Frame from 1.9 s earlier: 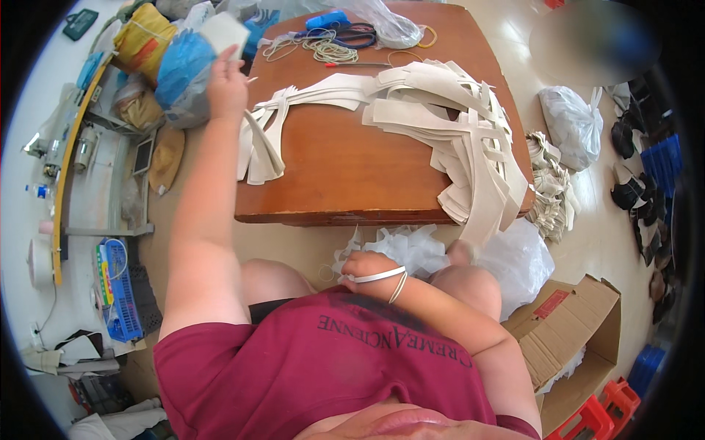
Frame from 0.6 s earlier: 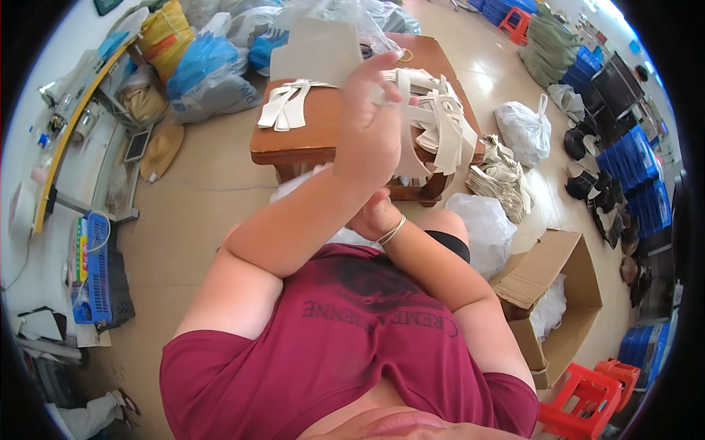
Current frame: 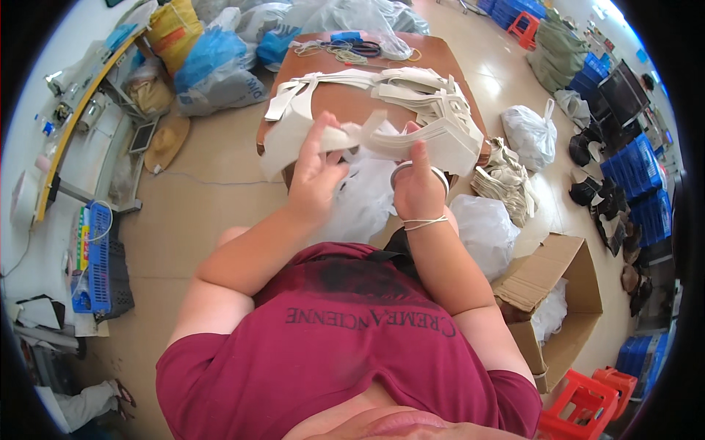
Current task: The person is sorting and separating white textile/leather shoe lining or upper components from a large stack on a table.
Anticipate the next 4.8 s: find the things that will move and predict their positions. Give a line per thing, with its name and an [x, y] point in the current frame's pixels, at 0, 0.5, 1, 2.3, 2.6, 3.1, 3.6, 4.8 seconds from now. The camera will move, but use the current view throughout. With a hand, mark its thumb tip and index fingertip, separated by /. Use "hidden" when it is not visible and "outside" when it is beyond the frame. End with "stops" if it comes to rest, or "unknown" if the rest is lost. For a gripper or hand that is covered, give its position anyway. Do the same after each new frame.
stack of cream shoe upper pieces: [380, 134] [396, 162] [384, 193] [413, 162] [425, 154] [421, 159] [385, 179] [418, 185]
bunch of translucent white backing film: [361, 198] [361, 214] [363, 234] [363, 210] [379, 207] [373, 210] [355, 221] [364, 222]
left hand: [340, 167]/[325, 115] [347, 195]/[350, 175] [371, 199]/[380, 171] [350, 208]/[359, 194] [357, 220]/[366, 201] [319, 199]/[331, 173] [317, 167]/[328, 157] [273, 156]/[277, 149]
right hand: [427, 139]/[412, 124] [365, 174]/[364, 168] [347, 196]/[359, 169] [407, 164]/[423, 132] [433, 150]/[445, 129] [434, 155]/[454, 136] [367, 186]/[373, 182] [378, 178]/[402, 155]

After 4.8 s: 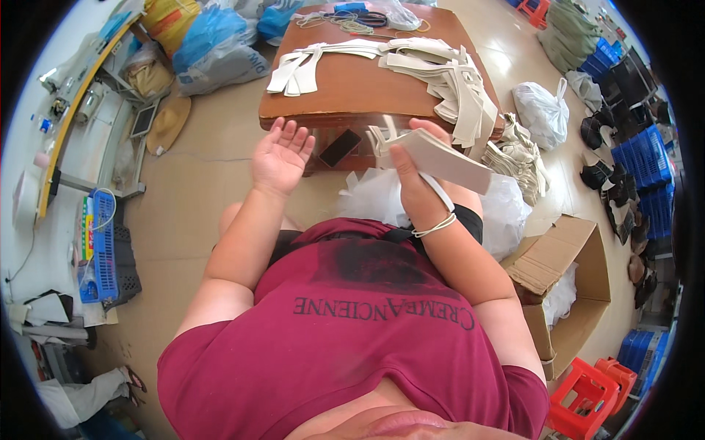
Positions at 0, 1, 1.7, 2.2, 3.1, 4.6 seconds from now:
stack of cream shoe upper pieces: [432, 156] [413, 158] [394, 160] [274, 88] [363, 165] [364, 166]
bunch of translucent white backing film: [374, 196] [364, 209] [367, 206] [369, 189] [364, 210] [374, 199]
left hand: [276, 128]/[281, 120] [403, 191]/[409, 120] [390, 178]/[412, 154] [260, 88]/[289, 89] [369, 175]/[366, 176] [285, 154]/[296, 130]
right hand: [389, 149]/[415, 125] [361, 158]/[378, 130] [356, 169]/[359, 150] [396, 155]/[402, 150] [382, 186]/[374, 180] [416, 188]/[408, 187]

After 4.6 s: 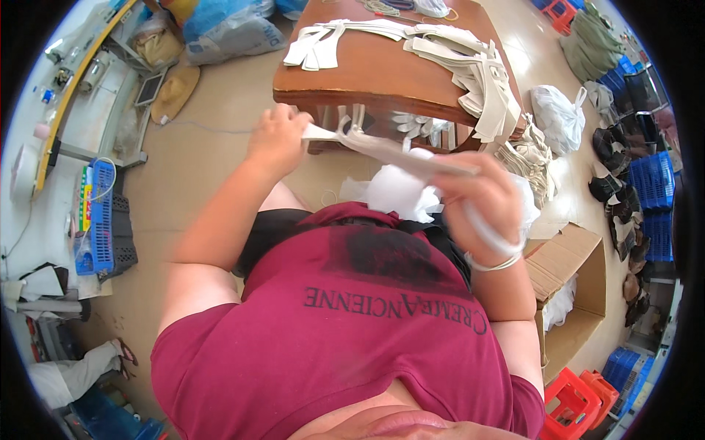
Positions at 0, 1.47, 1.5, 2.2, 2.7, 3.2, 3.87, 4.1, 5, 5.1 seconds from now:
stack of cream shoe upper pieces: [386, 151] [285, 77] [290, 77] [394, 158] [381, 156] [390, 187] [371, 163] [374, 161] [372, 150] [366, 147]
bunch of translucent white backing film: [399, 189] [378, 188] [378, 188] [405, 204] [399, 203] [409, 209] [400, 211] [401, 215] [401, 208] [398, 210]
left hand: [298, 130]/[312, 106] [273, 56]/[279, 24] [283, 59]/[291, 26] [403, 170]/[413, 161] [390, 150]/[394, 139] [400, 180]/[416, 165] [394, 167]/[400, 160] [401, 167]/[403, 161] [398, 160]/[403, 158] [390, 150]/[397, 149]
right hand: [445, 183]/[439, 182] [413, 179]/[406, 172] [413, 181]/[404, 174] [429, 174]/[425, 166] [429, 179]/[422, 171] [435, 178]/[428, 162] [421, 185]/[422, 171] [423, 182]/[420, 169] [418, 172]/[414, 156] [416, 170]/[410, 153]

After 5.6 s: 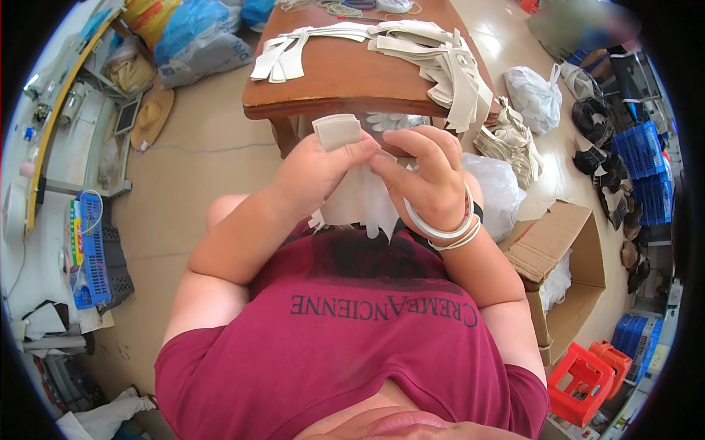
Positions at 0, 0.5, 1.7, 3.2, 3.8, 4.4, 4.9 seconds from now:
stack of cream shoe upper pieces: [339, 137] [259, 99] [318, 24] [358, 56] [356, 75] [396, 158] [379, 153]
cream shoe upper piece: hidden [300, 89] [391, 43] [443, 48] [449, 58] stops
bunch of translucent white backing film: [374, 206] [368, 217] [393, 179] [439, 162] [446, 171] [423, 200] [387, 195]
left hand: [368, 139]/[375, 144] [265, 28]/[268, 47] outside [375, 15]/[386, 20] [364, 50]/[373, 47] [410, 158]/[418, 149] [381, 159]/[397, 142]
right hand: [394, 170]/[381, 154] [392, 268]/[400, 264] [406, 127]/[402, 148] [476, 101]/[482, 111] [447, 130]/[454, 135] [416, 153]/[433, 160] [408, 202]/[402, 194]

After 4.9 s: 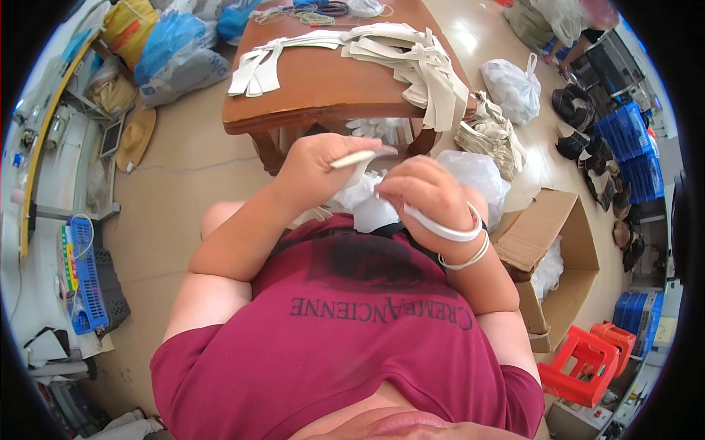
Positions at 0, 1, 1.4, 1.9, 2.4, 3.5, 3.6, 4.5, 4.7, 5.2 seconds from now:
stack of cream shoe upper pieces: [357, 159] [356, 185] [352, 179] [347, 175] [347, 153] [177, 98] [228, 117] [259, 99] [297, 76] [340, 85]
cream shoe upper piece: hidden hidden hidden hidden hidden [184, 52] [249, 57] [372, 82] [411, 68] [417, 64]
bunch of translucent white backing film: [367, 200] [372, 212] [374, 221] [370, 220] [370, 206] [372, 192] [368, 191] [387, 197] [410, 183] [413, 159]
left hand: [359, 165]/[373, 147] [367, 191]/[379, 175] [373, 179]/[376, 173] [370, 172]/[372, 168] [368, 151]/[371, 151] [118, 51]/[133, 54] [187, 16]/[203, 33] [283, 34]/[287, 32] [313, 28]/[319, 28] [347, 47]/[349, 50]
right hand: [389, 205]/[381, 198] [389, 176]/[416, 124] [394, 185]/[391, 175] [389, 185]/[386, 174] [392, 176]/[386, 168] [374, 182]/[382, 181] [368, 168]/[379, 174] [408, 158]/[420, 165] [451, 133]/[459, 145] [448, 107]/[454, 111]

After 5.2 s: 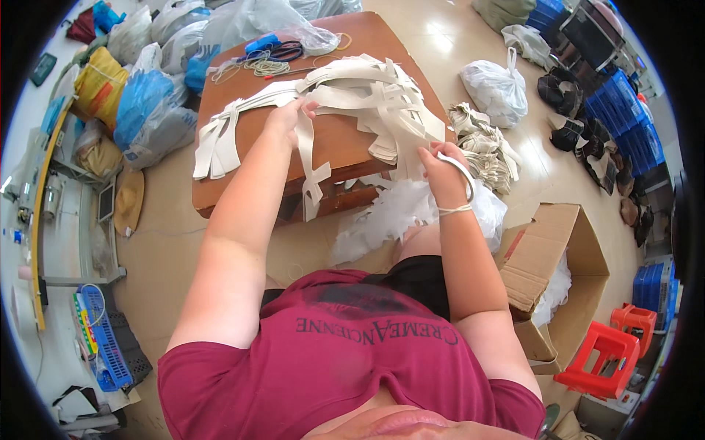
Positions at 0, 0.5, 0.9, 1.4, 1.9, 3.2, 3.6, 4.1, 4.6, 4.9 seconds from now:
stack of cream shoe upper pieces: [304, 143] [307, 183] [311, 222] [322, 229] [354, 215] [332, 270] [331, 300] [329, 293] [317, 279] [305, 278]
cream shoe upper piece: [380, 108] [384, 112] [378, 118] [379, 110] [382, 105] [362, 139] stops
bunch of translucent white backing film: [391, 217] [384, 232] [376, 248] [373, 239] [390, 228] [342, 306] [343, 315] [339, 314] [334, 316] [330, 311]
left hand: [303, 98]/[307, 101] [307, 157]/[315, 144] [317, 195]/[325, 180] [331, 213]/[336, 200] [368, 206]/[372, 192] [338, 271]/[351, 254] [326, 290]/[347, 277] [333, 290]/[349, 279] [331, 278]/[339, 267] [322, 272]/[329, 258]
right hand: [422, 150]/[430, 153] [404, 200]/[418, 199] [379, 208]/[395, 200] [389, 184]/[401, 177] [418, 162]/[430, 169] [360, 280]/[351, 280] [358, 286]/[347, 286] [359, 286]/[355, 290] [351, 280]/[342, 277] [349, 281]/[337, 276]

